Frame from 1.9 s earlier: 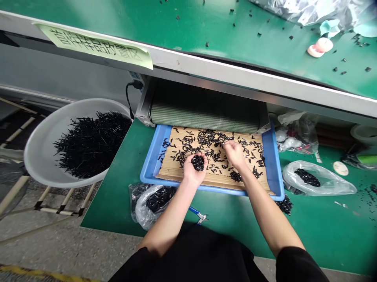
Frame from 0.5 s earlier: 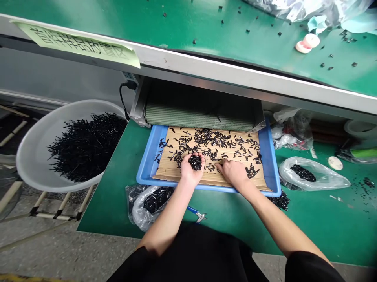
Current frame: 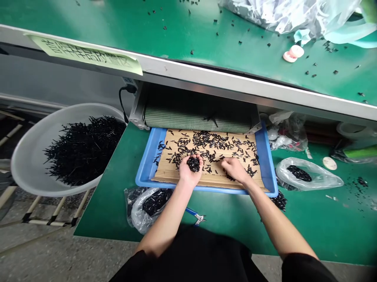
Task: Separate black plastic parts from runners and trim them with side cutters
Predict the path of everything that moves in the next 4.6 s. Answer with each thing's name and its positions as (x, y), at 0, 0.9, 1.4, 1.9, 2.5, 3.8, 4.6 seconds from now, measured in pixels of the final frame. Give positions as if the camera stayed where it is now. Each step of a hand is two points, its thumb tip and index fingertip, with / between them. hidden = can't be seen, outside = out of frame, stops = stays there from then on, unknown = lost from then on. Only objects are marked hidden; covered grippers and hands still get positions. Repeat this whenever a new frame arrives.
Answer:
right hand: (222, 161)/(226, 169) (213, 172)/(214, 171) (227, 165)/(225, 169) (228, 169)/(229, 168) (234, 165)/(233, 173) (233, 173)/(229, 171) (238, 165)/(238, 171)

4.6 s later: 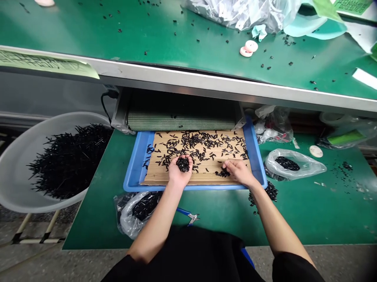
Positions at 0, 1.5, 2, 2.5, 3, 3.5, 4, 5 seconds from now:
handful of small black plastic parts: (183, 164) (207, 181) (251, 200) (261, 202) (260, 201) (255, 201) (255, 201) hidden
left hand: (177, 153)/(182, 153) (208, 172)/(210, 175) (249, 184)/(252, 186) (268, 200)/(268, 200) (265, 207)/(267, 197) (240, 188)/(241, 186) (221, 163)/(220, 166) (180, 128)/(185, 129)
right hand: (226, 162)/(227, 167) (270, 199)/(268, 207) (272, 206)/(263, 201) (273, 205)/(268, 191) (256, 209)/(275, 200) (255, 200)/(266, 189) (230, 171)/(228, 173) (223, 174)/(222, 172)

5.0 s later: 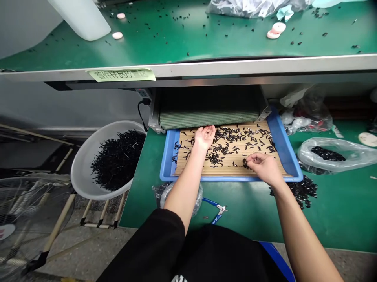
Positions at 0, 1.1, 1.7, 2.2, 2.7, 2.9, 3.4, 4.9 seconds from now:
small bunch of black plastic parts: hidden (156, 172) (154, 177) (152, 179) hidden hidden hidden hidden
left hand: (202, 124)/(207, 124) (152, 167)/(155, 162) (149, 170)/(150, 170) (148, 172)/(148, 172) (157, 167)/(156, 173) (171, 173)/(162, 175) (175, 154)/(174, 159) (180, 172)/(177, 176)
right hand: (249, 164)/(247, 163) (186, 151)/(187, 152) (184, 170)/(179, 174) (194, 147)/(192, 149) (182, 166)/(180, 173) (181, 165)/(184, 172) (182, 161)/(186, 168) (182, 158)/(187, 166)

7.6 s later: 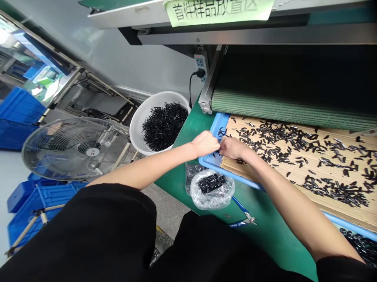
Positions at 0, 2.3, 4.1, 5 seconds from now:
left hand: (213, 147)/(210, 149) (228, 166)/(221, 171) unknown
right hand: (222, 153)/(223, 154) (264, 181)/(262, 179) (232, 119)/(231, 118) (237, 146)/(231, 144)

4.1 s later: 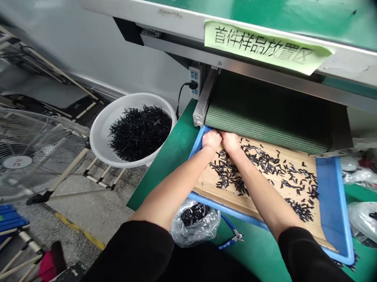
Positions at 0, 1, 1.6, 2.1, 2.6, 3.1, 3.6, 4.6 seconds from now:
small bunch of black plastic parts: hidden (227, 158) (246, 168) (243, 169) (244, 168) (245, 168) (240, 165) (226, 175)
right hand: (221, 135)/(219, 133) (233, 165)/(226, 162) (286, 163)/(298, 159) (297, 172)/(320, 178) (293, 180)/(312, 180) (311, 198)/(308, 187) (314, 204)/(308, 195) (300, 211)/(293, 209)

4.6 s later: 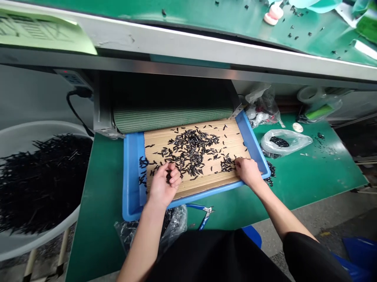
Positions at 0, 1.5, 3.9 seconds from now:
small bunch of black plastic parts: (169, 176) (184, 185) (213, 165)
left hand: (171, 164)/(172, 169) (177, 173)/(180, 175) (212, 152)/(217, 153)
right hand: (240, 166)/(237, 166) (193, 179)/(185, 181) (230, 165)/(228, 165)

